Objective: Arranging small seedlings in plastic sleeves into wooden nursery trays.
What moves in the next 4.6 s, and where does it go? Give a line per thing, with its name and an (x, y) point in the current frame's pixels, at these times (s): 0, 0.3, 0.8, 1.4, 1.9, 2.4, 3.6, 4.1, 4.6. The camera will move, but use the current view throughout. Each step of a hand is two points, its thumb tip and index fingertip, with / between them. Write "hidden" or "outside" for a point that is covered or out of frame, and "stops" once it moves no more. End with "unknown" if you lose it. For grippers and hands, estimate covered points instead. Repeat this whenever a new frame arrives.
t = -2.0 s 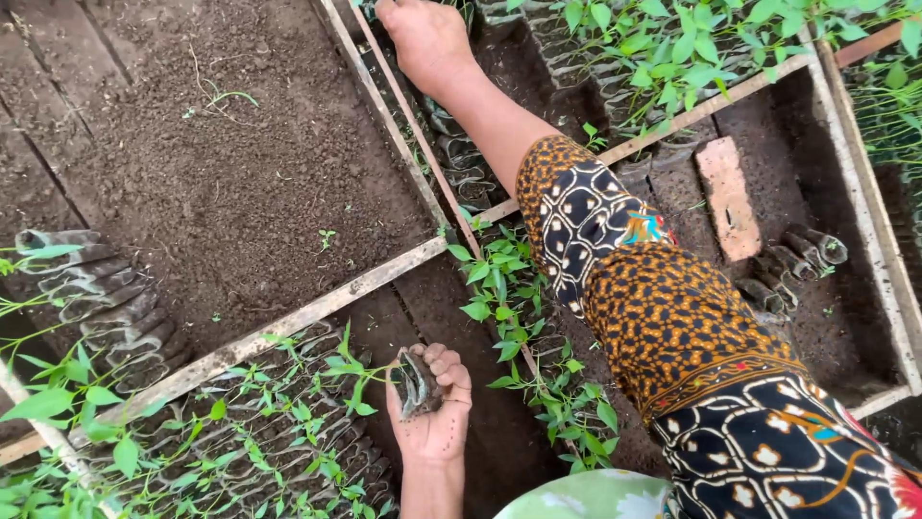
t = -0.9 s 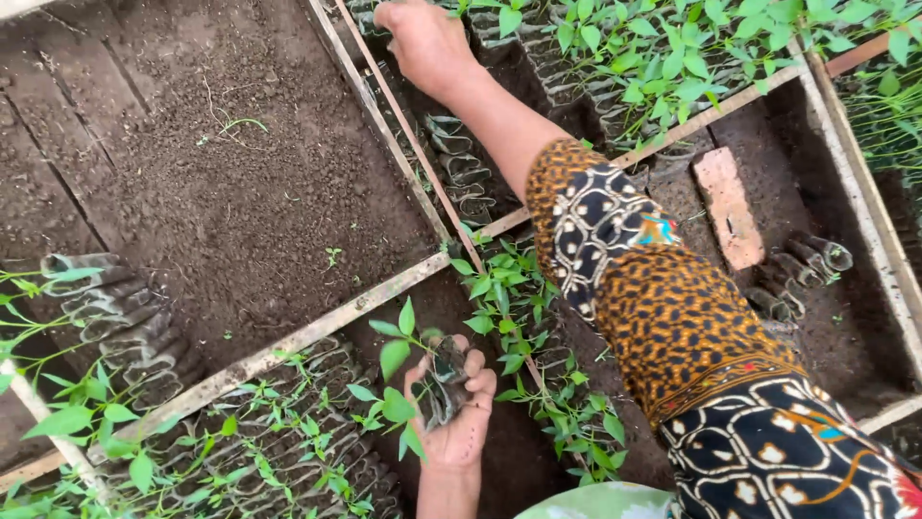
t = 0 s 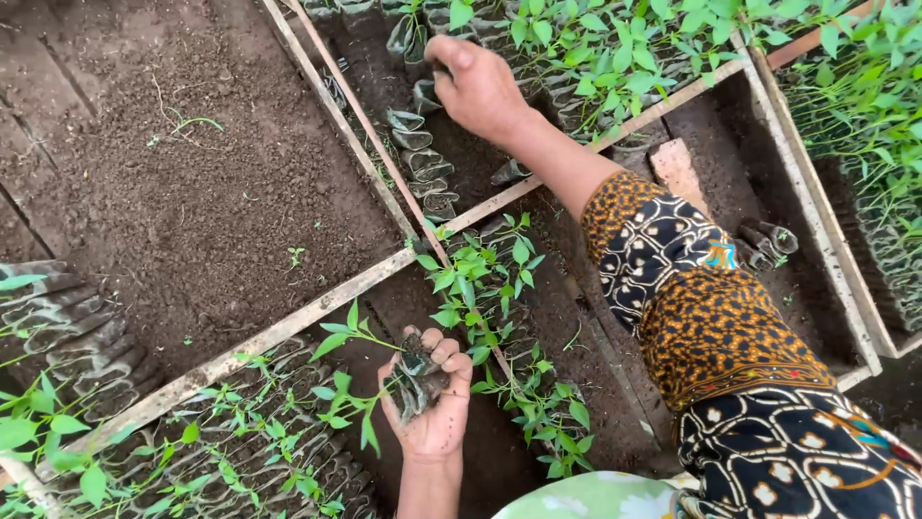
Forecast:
bunch of sleeved seedlings: (415, 379) (403, 372) (375, 382) (497, 408) (557, 440) (574, 428) (535, 443) (493, 476) (529, 470)
small seedling in plastic sleeve: hidden hidden hidden hidden hidden (674, 409) (699, 302) (640, 276) (583, 268)
pale grey plastic sleeve: (428, 95) (440, 133) stops
left hand: (395, 359)/(405, 334) (372, 363)/(388, 334) (347, 377)/(354, 350) (455, 415)/(472, 379) (525, 432)/(551, 388) (544, 417)/(574, 381) (510, 438)/(535, 399) (472, 486)/(477, 434) (505, 466)/(512, 436)
right hand: (448, 77)/(433, 75) (422, 65)/(414, 49) (398, 255)/(366, 249) (543, 391)/(526, 357) (621, 402)/(599, 375) (694, 397)/(671, 380) (719, 312)/(708, 280) (649, 289)/(625, 270) (608, 271)/(587, 248)

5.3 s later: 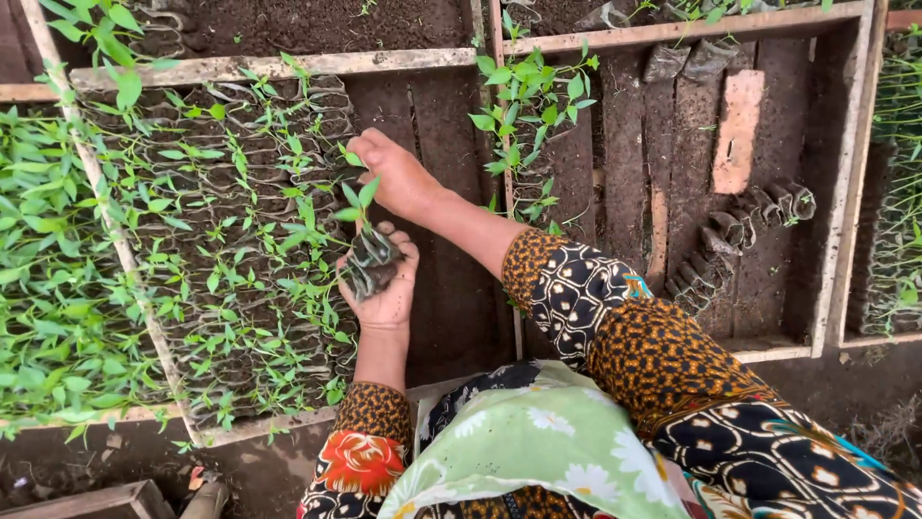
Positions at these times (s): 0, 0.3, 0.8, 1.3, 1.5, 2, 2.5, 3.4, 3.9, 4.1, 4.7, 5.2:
bunch of sleeved seedlings: (370, 262) (356, 235) (360, 231) (372, 263) (377, 275) (358, 310) (366, 315) (366, 251) (388, 275) (438, 304) (437, 310) (397, 289)
small seedling in plastic sleeve: (664, 62) (664, 62) (668, 59) (674, 78) (669, 103) (682, 132) (359, 199) (355, 193) (352, 190) (352, 190) (352, 190) hidden
small seedling in plastic sleeve: (605, 17) (605, 17) (605, 17) (605, 17) (605, 17) (605, 17) (605, 17) (605, 17) (583, 6) (472, 190) (403, 261) (352, 202)
left hand: (344, 250)/(372, 224) (320, 227)/(342, 214) (339, 227)/(351, 185) (351, 262)/(360, 209) (356, 270)/(372, 217) (334, 299)/(365, 250) (345, 302)/(375, 279) (344, 240)/(357, 218) (371, 259)/(392, 218) (419, 264)/(461, 234) (412, 280)/(433, 271) (374, 260)/(382, 235)
right hand: (354, 168)/(350, 162) (344, 167)/(339, 161) (690, 71)/(696, 49) (670, 91)/(674, 77) (663, 99)/(660, 94) (664, 135)/(673, 131) (369, 209)/(371, 195) (630, 11)/(619, 15) (631, 14)/(609, 23) (448, 173)/(481, 191) (416, 268)/(416, 242) (366, 216)/(361, 194)

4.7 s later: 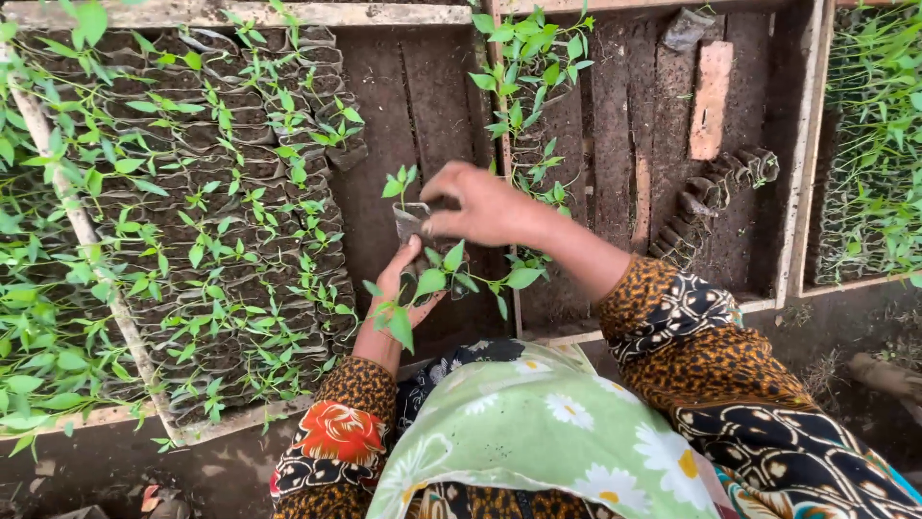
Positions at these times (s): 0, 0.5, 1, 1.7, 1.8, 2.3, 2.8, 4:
bunch of sleeved seedlings: (439, 277) (398, 255) (389, 224) (364, 223) (370, 224) (396, 215) (406, 313) (254, 484)
small seedling in plastic sleeve: (411, 221) (348, 163) (356, 151) hidden hidden hidden hidden hidden
small seedling in plastic sleeve: (687, 29) (687, 29) (687, 29) (687, 29) (687, 29) (687, 29) (691, 19) (348, 162)
left hand: (413, 246)/(433, 237) (374, 225)/(379, 200) (364, 206)/(356, 175) (349, 202)/(354, 179) (357, 206)/(364, 182) (388, 202)/(394, 184) (390, 297)/(386, 253) (226, 481)/(231, 437)
right hand: (427, 226)/(423, 202) (363, 178)/(358, 154) (368, 166)/(362, 142) (525, 147)/(544, 145) (550, 165)/(580, 168) (713, 109)/(720, 89) (684, 37)/(701, 20) (357, 169)/(364, 158)

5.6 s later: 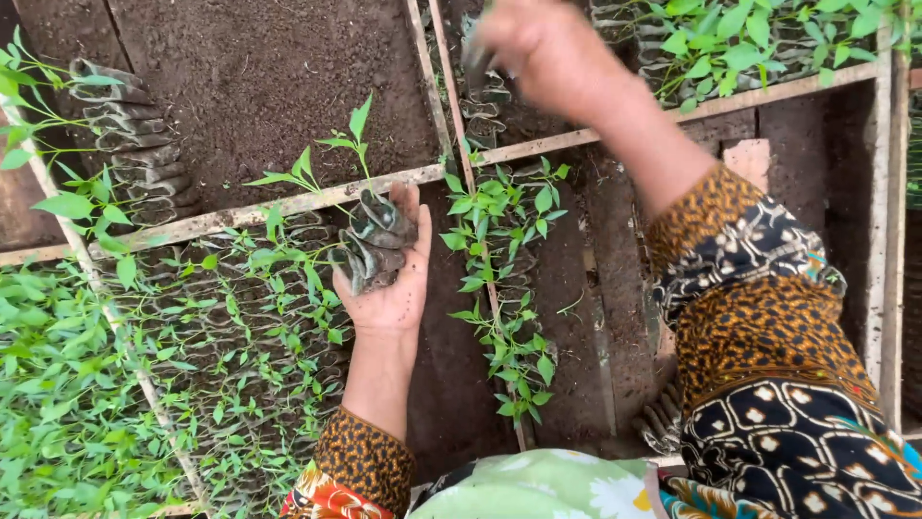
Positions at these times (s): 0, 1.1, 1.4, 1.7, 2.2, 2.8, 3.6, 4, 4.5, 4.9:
bunch of sleeved seedlings: (375, 241) (362, 258) (349, 251) (305, 239) (148, 161) (190, 179) stops
bunch of sleeved seedlings: hidden hidden hidden hidden hidden hidden outside (452, 265) (440, 292) (417, 291)
left hand: (341, 232)/(381, 196) (333, 250)/(344, 224) (313, 246)/(323, 217) (276, 243)/(289, 211) (224, 304)/(251, 266) (272, 341)/(290, 311) (373, 278)/(402, 259) (422, 233)/(453, 221) (429, 264)/(458, 262) (410, 254)/(431, 272)
right hand: (470, 76)/(471, 92) (365, 248)/(358, 202) (344, 306)/(362, 219) (305, 285)/(303, 212) (193, 194)/(149, 120) (323, 41)/(327, 49) outside (476, 255)/(435, 260) (539, 133)/(533, 119) (570, 86)/(559, 78)

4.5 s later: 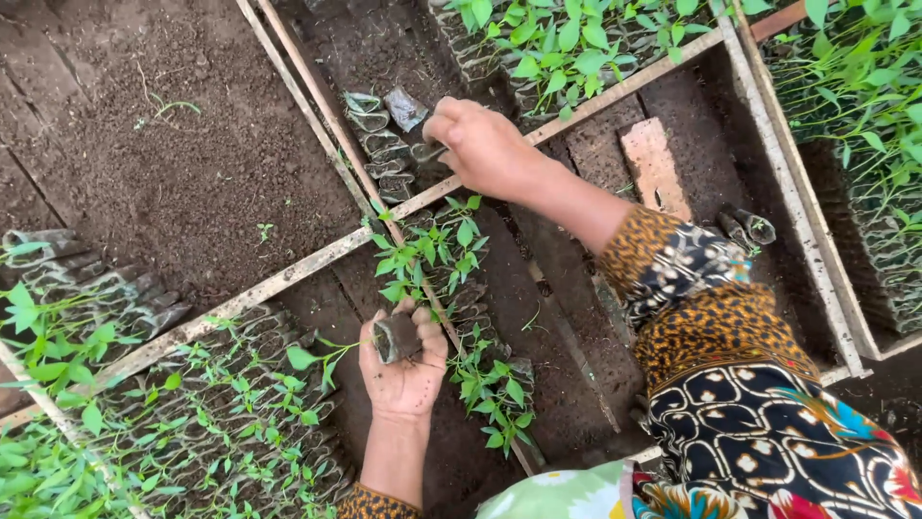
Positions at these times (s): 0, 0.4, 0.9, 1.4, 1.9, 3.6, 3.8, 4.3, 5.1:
bunch of sleeved seedlings: (396, 337) (368, 344) (377, 346) (357, 316) (388, 299) (349, 317) (343, 322) (319, 330) (44, 260)
left hand: (379, 314)/(406, 304) (354, 311)/(377, 322) (361, 313)/(370, 327) (347, 284)/(369, 262) (358, 287)/(396, 257) (323, 315)/(346, 271) (311, 319)/(338, 276) (279, 344)/(286, 317) (112, 406)/(137, 343)
right hand: (444, 164)/(434, 154) (458, 116)/(447, 111) (519, 94)/(478, 75) (444, 166)/(407, 210) (434, 236)/(412, 252) unknown

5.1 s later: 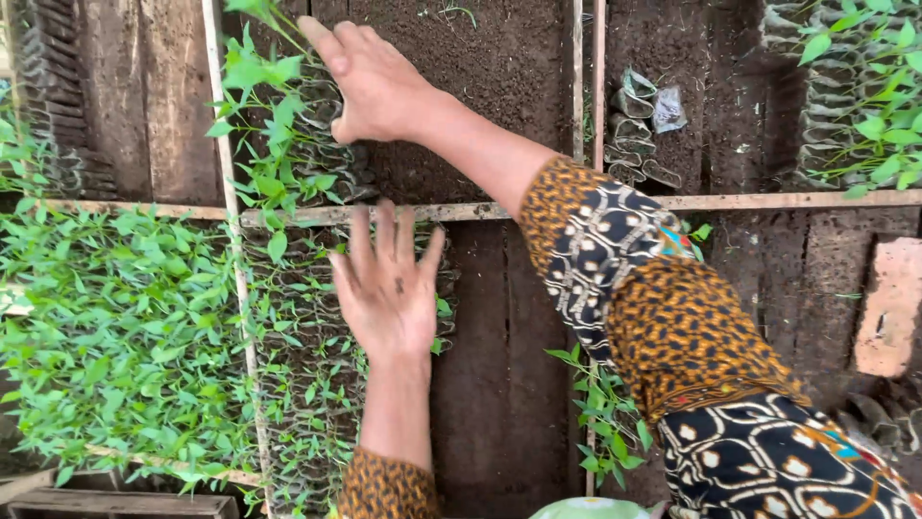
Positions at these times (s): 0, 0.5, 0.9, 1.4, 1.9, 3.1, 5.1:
bunch of sleeved seedlings: (320, 98) (303, 93) (345, 99) stops
bunch of sleeved seedlings: hidden hidden hidden hidden hidden (567, 265) (506, 256)
left hand: (329, 253)/(358, 208) (387, 334)/(414, 309) (397, 329)/(426, 305) (477, 317)/(507, 297) (528, 313)/(559, 299) (539, 255)/(564, 243) (477, 240)/(525, 216)
right hand: (342, 133)/(303, 22) (334, 112)/(320, 89) (459, 49)/(453, 46) (758, 78)/(749, 6) (766, 94)/(742, 58) (614, 278)/(586, 280) (682, 84)/(650, 100)

